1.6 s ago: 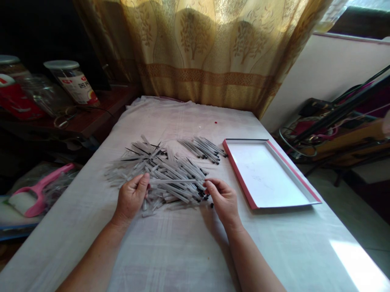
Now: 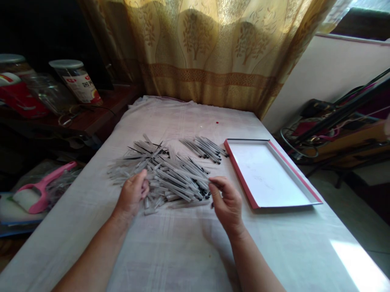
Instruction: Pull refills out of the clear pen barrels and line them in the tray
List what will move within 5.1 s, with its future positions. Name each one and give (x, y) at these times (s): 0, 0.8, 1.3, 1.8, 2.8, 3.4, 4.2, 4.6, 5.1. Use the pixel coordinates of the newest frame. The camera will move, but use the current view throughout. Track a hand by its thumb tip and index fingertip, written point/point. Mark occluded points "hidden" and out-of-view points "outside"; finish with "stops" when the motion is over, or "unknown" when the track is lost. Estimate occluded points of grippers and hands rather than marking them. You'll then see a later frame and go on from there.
clear pen barrel: (188, 174) (193, 166) hidden hidden hidden hidden hidden hidden hidden
clear pen barrel: hidden (192, 147) (194, 148) (183, 170) (183, 183) (184, 183) (179, 179) stops
left hand: (148, 170)/(142, 187) (154, 176)/(156, 171) (155, 177)/(156, 173) (159, 179)/(157, 166) (162, 183)/(154, 200) (167, 186)/(166, 183) (161, 181)/(159, 175) (160, 179)/(156, 171) (163, 183)/(161, 174)
right hand: (213, 184)/(210, 181) (207, 173)/(203, 173) (205, 155)/(205, 157) (210, 173)/(206, 175) (206, 181)/(203, 180) (209, 179)/(205, 185) (203, 183)/(201, 181) stops

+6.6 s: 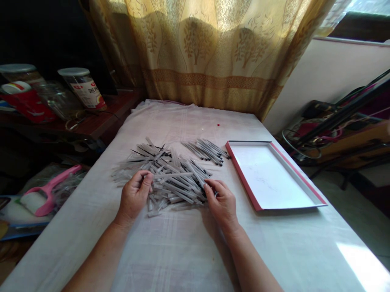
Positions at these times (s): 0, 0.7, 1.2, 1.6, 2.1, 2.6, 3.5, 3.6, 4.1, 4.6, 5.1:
clear pen barrel: (172, 176) (178, 184) (188, 174) hidden hidden hidden hidden hidden hidden hidden hidden
clear pen barrel: hidden hidden hidden (211, 155) (204, 166) (183, 185) stops
left hand: (151, 176)/(152, 177) (147, 175)/(148, 184) (154, 177)/(154, 173) (153, 177)/(156, 174) (155, 178)/(158, 174) (166, 186)/(166, 182) (168, 189)/(167, 186) (166, 185)/(165, 187) (165, 187)/(165, 184) (164, 185)/(164, 182) (167, 188)/(164, 181)
right hand: (205, 185)/(203, 182) (207, 186)/(206, 195) (205, 177)/(203, 176) (224, 163)/(223, 157) (221, 166)/(220, 166) (208, 181)/(204, 194) (212, 181)/(206, 194) (209, 183)/(203, 191) stops

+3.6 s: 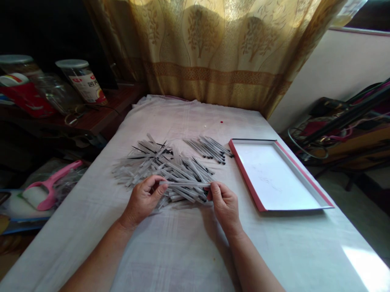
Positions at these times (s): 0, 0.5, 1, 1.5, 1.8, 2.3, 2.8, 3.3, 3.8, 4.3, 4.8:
clear pen barrel: (186, 185) (185, 183) (183, 183) (185, 184) (182, 183) (177, 180) (163, 169) (174, 174) (185, 186) (192, 170) hidden
left hand: (167, 184)/(165, 185) (166, 185)/(166, 182) (165, 183)/(165, 180) (168, 186)/(165, 179) (161, 178)/(157, 189) (156, 174)/(153, 187) (142, 168)/(143, 173) (153, 173)/(153, 178) (169, 186)/(166, 189) (151, 170)/(148, 169) (149, 170)/(150, 167)
right hand: (212, 182)/(205, 190) (211, 183)/(204, 187) (208, 185)/(202, 188) (210, 184)/(204, 188) (210, 185)/(204, 183) (209, 182)/(203, 177) (223, 178)/(220, 177) (211, 181)/(207, 177) (207, 181)/(203, 197) (209, 179)/(205, 177) (210, 159)/(207, 156)

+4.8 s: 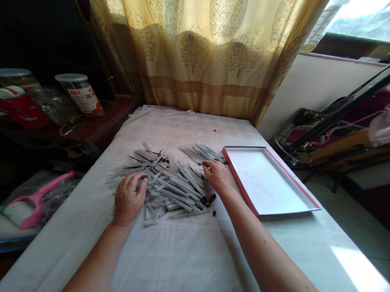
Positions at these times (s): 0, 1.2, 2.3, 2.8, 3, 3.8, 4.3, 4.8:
clear pen barrel: (193, 157) (185, 191) (185, 192) (184, 190) (184, 190) (184, 190) (179, 193) (177, 190)
left hand: (146, 179)/(147, 176) (165, 194)/(168, 187) (164, 194)/(166, 191) (163, 191)/(163, 191) (164, 191)/(162, 187) (164, 194)/(163, 187) (159, 186)/(155, 202) (156, 186)/(151, 202)
right hand: (205, 166)/(202, 163) (205, 190)/(204, 190) (207, 192)/(204, 188) (208, 192)/(205, 188) (207, 192)/(204, 188) (207, 192)/(204, 188) (205, 192)/(202, 189) (208, 190)/(206, 188)

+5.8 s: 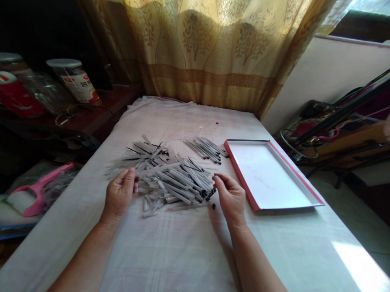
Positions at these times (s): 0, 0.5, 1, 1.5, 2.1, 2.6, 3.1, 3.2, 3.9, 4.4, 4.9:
clear pen barrel: (158, 170) (180, 188) (173, 191) (187, 167) hidden hidden hidden hidden hidden hidden hidden
clear pen barrel: hidden hidden hidden (193, 148) (196, 149) (199, 148) (182, 183) (184, 184) stops
left hand: (136, 169)/(136, 179) (163, 185)/(162, 191) (158, 178)/(148, 195) (152, 175)/(150, 175) (148, 175)/(151, 171) (150, 176)/(153, 169) (163, 186)/(164, 182) (165, 188)/(167, 183) (164, 188)/(167, 182) (167, 189)/(165, 181) (166, 187)/(165, 190)
right hand: (215, 176)/(214, 174) (200, 183)/(199, 197) (191, 195)/(186, 197) (202, 173)/(200, 172) (206, 159)/(204, 157) (211, 162)/(211, 163) (206, 183)/(205, 182) (208, 182)/(207, 184) (210, 186)/(208, 182) stops

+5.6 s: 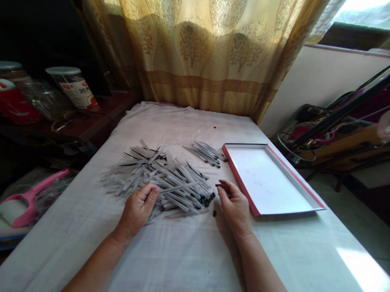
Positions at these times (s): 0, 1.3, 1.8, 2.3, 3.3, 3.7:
clear pen barrel: (177, 188) (167, 179) (177, 189) (186, 196) (183, 181) hidden
left hand: (158, 188)/(158, 194) (147, 183)/(147, 184) (159, 190)/(158, 190) (171, 202)/(173, 196) (148, 180)/(149, 174) (147, 179)/(150, 176)
right hand: (220, 186)/(219, 181) (223, 181)/(222, 181) (216, 185)/(211, 193) (209, 189)/(202, 206) (202, 182)/(198, 180) (210, 164)/(208, 163)

